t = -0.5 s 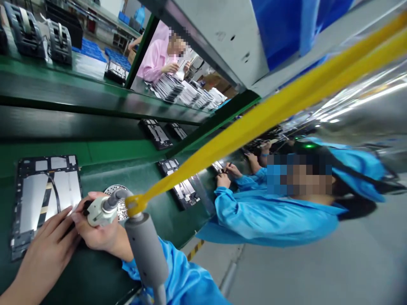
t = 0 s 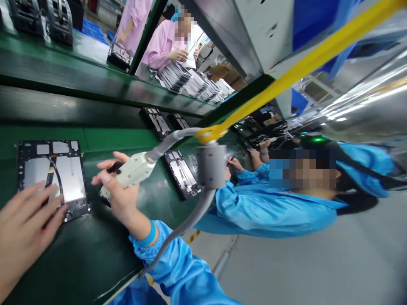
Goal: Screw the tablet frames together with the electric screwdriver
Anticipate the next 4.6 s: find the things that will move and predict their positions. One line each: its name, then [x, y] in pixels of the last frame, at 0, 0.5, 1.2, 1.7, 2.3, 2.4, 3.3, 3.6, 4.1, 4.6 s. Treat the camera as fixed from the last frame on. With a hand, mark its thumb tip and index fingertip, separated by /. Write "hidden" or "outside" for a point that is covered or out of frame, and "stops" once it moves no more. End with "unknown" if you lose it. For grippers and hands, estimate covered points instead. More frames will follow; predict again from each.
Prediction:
white electric screwdriver: [130, 173] [155, 162] [148, 161] [139, 190] hidden hidden [140, 177] [138, 177] [143, 182] [155, 181]
black tablet frame with silver plate: [52, 180] [61, 189] [63, 191] [67, 194] [63, 194] [56, 197] [55, 190] [50, 190] [58, 202] [63, 194]
left hand: [56, 215]/[68, 201] [37, 199]/[41, 190] [38, 197]/[40, 190] [42, 200]/[47, 192] [38, 201]/[45, 193] [35, 198]/[38, 191] [66, 232]/[78, 219] [54, 237]/[72, 225] [58, 244]/[70, 237] [70, 246]/[76, 234]
right hand: [100, 176]/[111, 159] [124, 161]/[129, 163] [123, 163]/[128, 160] [105, 195]/[111, 189] unknown

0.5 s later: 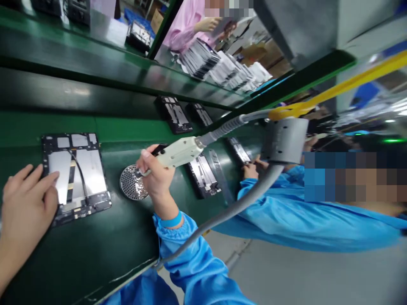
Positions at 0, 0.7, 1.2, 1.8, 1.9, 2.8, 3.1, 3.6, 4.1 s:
white electric screwdriver: [176, 154] [166, 152] [161, 184] hidden hidden [157, 170] [154, 169] [159, 175] [174, 175]
black tablet frame with silver plate: [75, 176] [77, 179] [81, 181] [77, 181] [71, 184] [70, 177] [64, 177] [72, 189] [77, 181]
left hand: [53, 184]/[56, 176] [54, 183]/[55, 176] [57, 186]/[62, 179] [54, 187]/[60, 179] [51, 184]/[54, 177] [81, 218]/[91, 207] [69, 222]/[85, 212] [73, 228]/[84, 223] [84, 231]/[90, 221]
right hand: [141, 151]/[146, 154] [138, 154]/[144, 151] [121, 187]/[127, 181] unknown

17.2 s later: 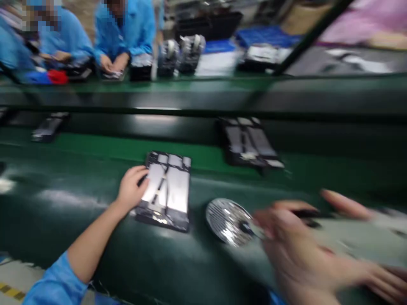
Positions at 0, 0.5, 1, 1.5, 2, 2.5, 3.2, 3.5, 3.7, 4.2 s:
white electric screwdriver: hidden [334, 212] [291, 200] [295, 204] [329, 223] [290, 227] [283, 239] [306, 228] [324, 220] [302, 194]
black tablet frame with silver plate: [165, 191] [167, 181] [168, 181] [175, 183] stops
left hand: [148, 180]/[151, 174] [152, 175]/[154, 167] [151, 176]/[156, 172] [171, 195]/[175, 189] [197, 226]/[193, 228] [197, 228]/[196, 228] [196, 230]/[201, 226] [195, 230]/[197, 224] [194, 228]/[194, 226] [158, 176]/[157, 171]

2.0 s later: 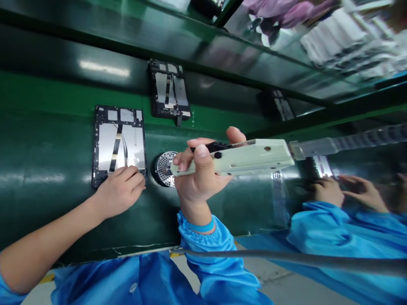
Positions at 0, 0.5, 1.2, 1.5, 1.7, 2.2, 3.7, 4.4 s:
white electric screwdriver: [242, 158] [217, 168] [209, 179] [225, 166] [237, 156] [220, 139] hidden [246, 165]
left hand: [144, 183]/[141, 185] [145, 185]/[144, 184] [144, 187]/[148, 182] [143, 187]/[144, 181] [142, 186]/[142, 184] [103, 140]/[101, 134] [110, 158]/[114, 154] [119, 191]/[130, 189]
right hand: [201, 147]/[230, 128] [177, 162]/[199, 146] [163, 173]/[184, 152] unknown

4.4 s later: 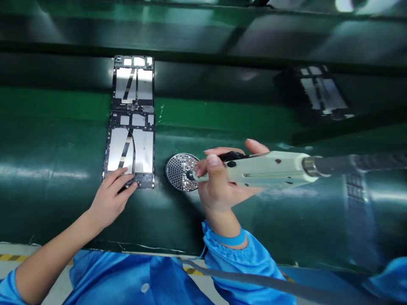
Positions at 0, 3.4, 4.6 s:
white electric screwdriver: [264, 169] [224, 156] [244, 137]
black tablet frame with silver plate: [134, 83] [119, 141] [125, 139]
left hand: [128, 188]/[138, 186] [101, 152]/[102, 132] [135, 176]/[142, 177]
right hand: [209, 159]/[246, 146] [194, 147]/[203, 138] [210, 128]/[233, 119]

